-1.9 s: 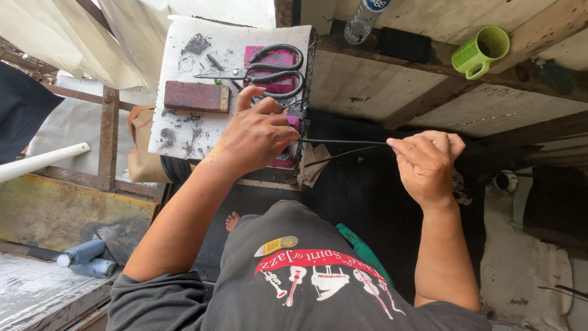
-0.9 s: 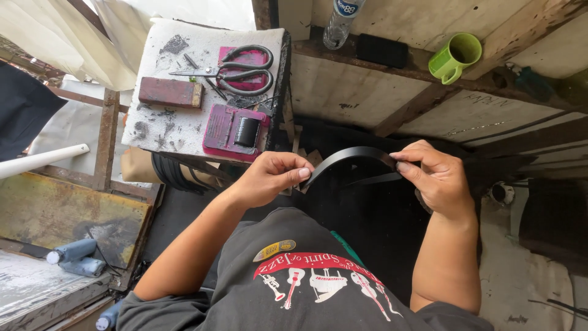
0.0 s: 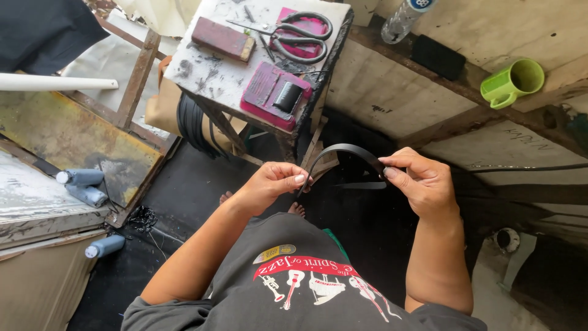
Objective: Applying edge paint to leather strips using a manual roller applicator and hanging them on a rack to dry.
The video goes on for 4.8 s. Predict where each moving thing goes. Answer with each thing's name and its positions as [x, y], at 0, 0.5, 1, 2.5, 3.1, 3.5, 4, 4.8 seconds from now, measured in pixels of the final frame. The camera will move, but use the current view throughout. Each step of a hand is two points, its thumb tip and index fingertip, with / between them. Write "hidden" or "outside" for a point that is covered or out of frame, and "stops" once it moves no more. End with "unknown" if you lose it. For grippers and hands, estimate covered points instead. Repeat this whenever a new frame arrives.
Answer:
black leather strip: [351, 148] [303, 159] [261, 161] [259, 82] [303, 101] [349, 122] [367, 142] [242, 171]
left hand: [304, 177]/[310, 178] [256, 190]/[264, 191] [198, 178]/[205, 178] [208, 59]/[207, 65] [245, 76]/[245, 81] [291, 92]/[288, 98] [317, 115]/[306, 117] [180, 140]/[179, 145]
right hand: [386, 171]/[383, 162] [333, 182]/[331, 171] [298, 178]/[295, 169] [312, 107]/[304, 101] [348, 120]/[337, 117] [393, 139]/[380, 136] [411, 164]/[408, 158] [302, 190]/[292, 183]

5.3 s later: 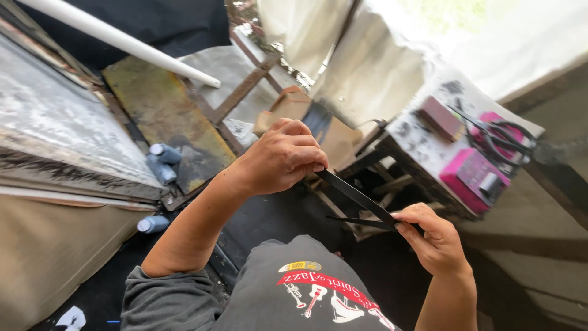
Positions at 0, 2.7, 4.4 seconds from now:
black leather strip: [360, 198] outside outside

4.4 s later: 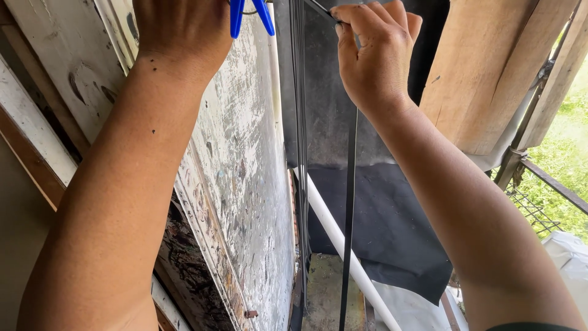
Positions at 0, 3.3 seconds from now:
left hand: [232, 5]/outside [246, 238]/[238, 233]
right hand: [348, 26]/[333, 20] outside

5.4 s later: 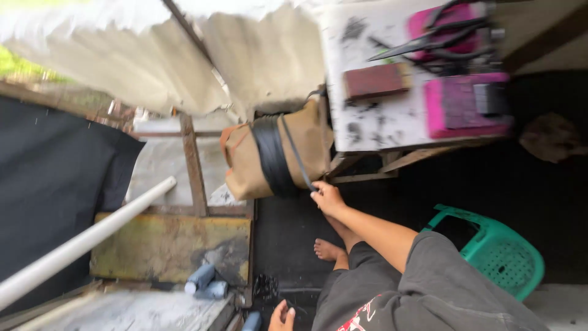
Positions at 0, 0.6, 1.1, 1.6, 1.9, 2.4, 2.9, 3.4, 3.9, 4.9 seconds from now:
black leather strip: [297, 154] [396, 216] [511, 150] [507, 121] [479, 106] [429, 129] [413, 115] [441, 101] [451, 95] [486, 92]
left hand: [291, 301]/[283, 291] [382, 219]/[384, 212] [423, 166]/[425, 157] [382, 150]/[387, 140] [351, 146]/[354, 139] [307, 141]/[311, 137] [309, 134]/[308, 125] [396, 112]/[399, 96] [404, 100]/[405, 98] [438, 92]/[435, 97]
right hand: [312, 193]/[311, 183] [412, 221]/[403, 214] outside outside outside [576, 120]/[577, 98] [548, 98]/[556, 92] [520, 92]/[521, 91] [513, 86]/[506, 87] [558, 78]/[548, 86]

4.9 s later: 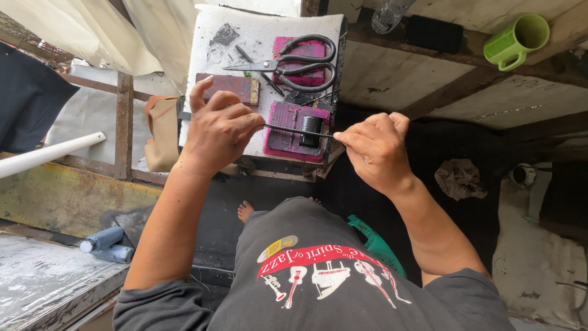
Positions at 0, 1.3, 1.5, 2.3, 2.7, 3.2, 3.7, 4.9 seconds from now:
black leather strip: [296, 131] [319, 94] [284, 51] [227, 60] [282, 99] [287, 115] [268, 118] [336, 136]
left hand: [263, 120]/[261, 123] [291, 99]/[287, 103] [261, 67]/[255, 67] [204, 77]/[200, 78] [275, 98]/[270, 99] [261, 117]/[259, 111] [227, 112]/[229, 108] [294, 128]/[295, 130]
right hand: [347, 134]/[337, 139] [286, 209]/[275, 197] [232, 216]/[191, 223] [302, 142]/[302, 120] [311, 91]/[296, 89] [338, 105]/[331, 111] [319, 121]/[317, 124] [391, 137]/[383, 144]

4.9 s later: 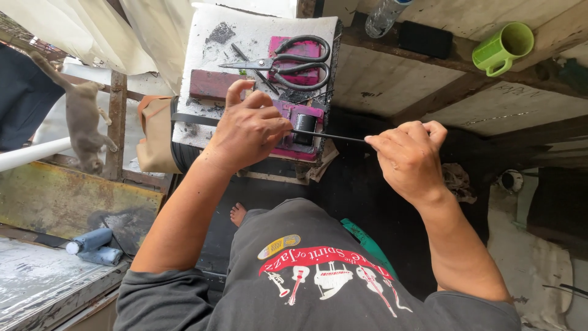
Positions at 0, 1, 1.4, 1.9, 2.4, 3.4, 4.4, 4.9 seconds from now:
black leather strip: [326, 136] [295, 128] [270, 124] [292, 128] [305, 144] [313, 159] [361, 173] [348, 175]
left hand: [286, 127]/[287, 130] [268, 125]/[270, 122] [230, 116]/[233, 116] [257, 118]/[257, 118] [252, 124]/[254, 130] [253, 142]/[257, 151] [285, 161]/[283, 165] [302, 163]/[300, 164]
right hand: [380, 138]/[372, 144] [338, 128]/[327, 131] [322, 128]/[312, 130] [345, 133]/[333, 136] [358, 167]/[349, 164] [366, 178]/[361, 175] [486, 257]/[475, 243] [443, 191]/[472, 154]

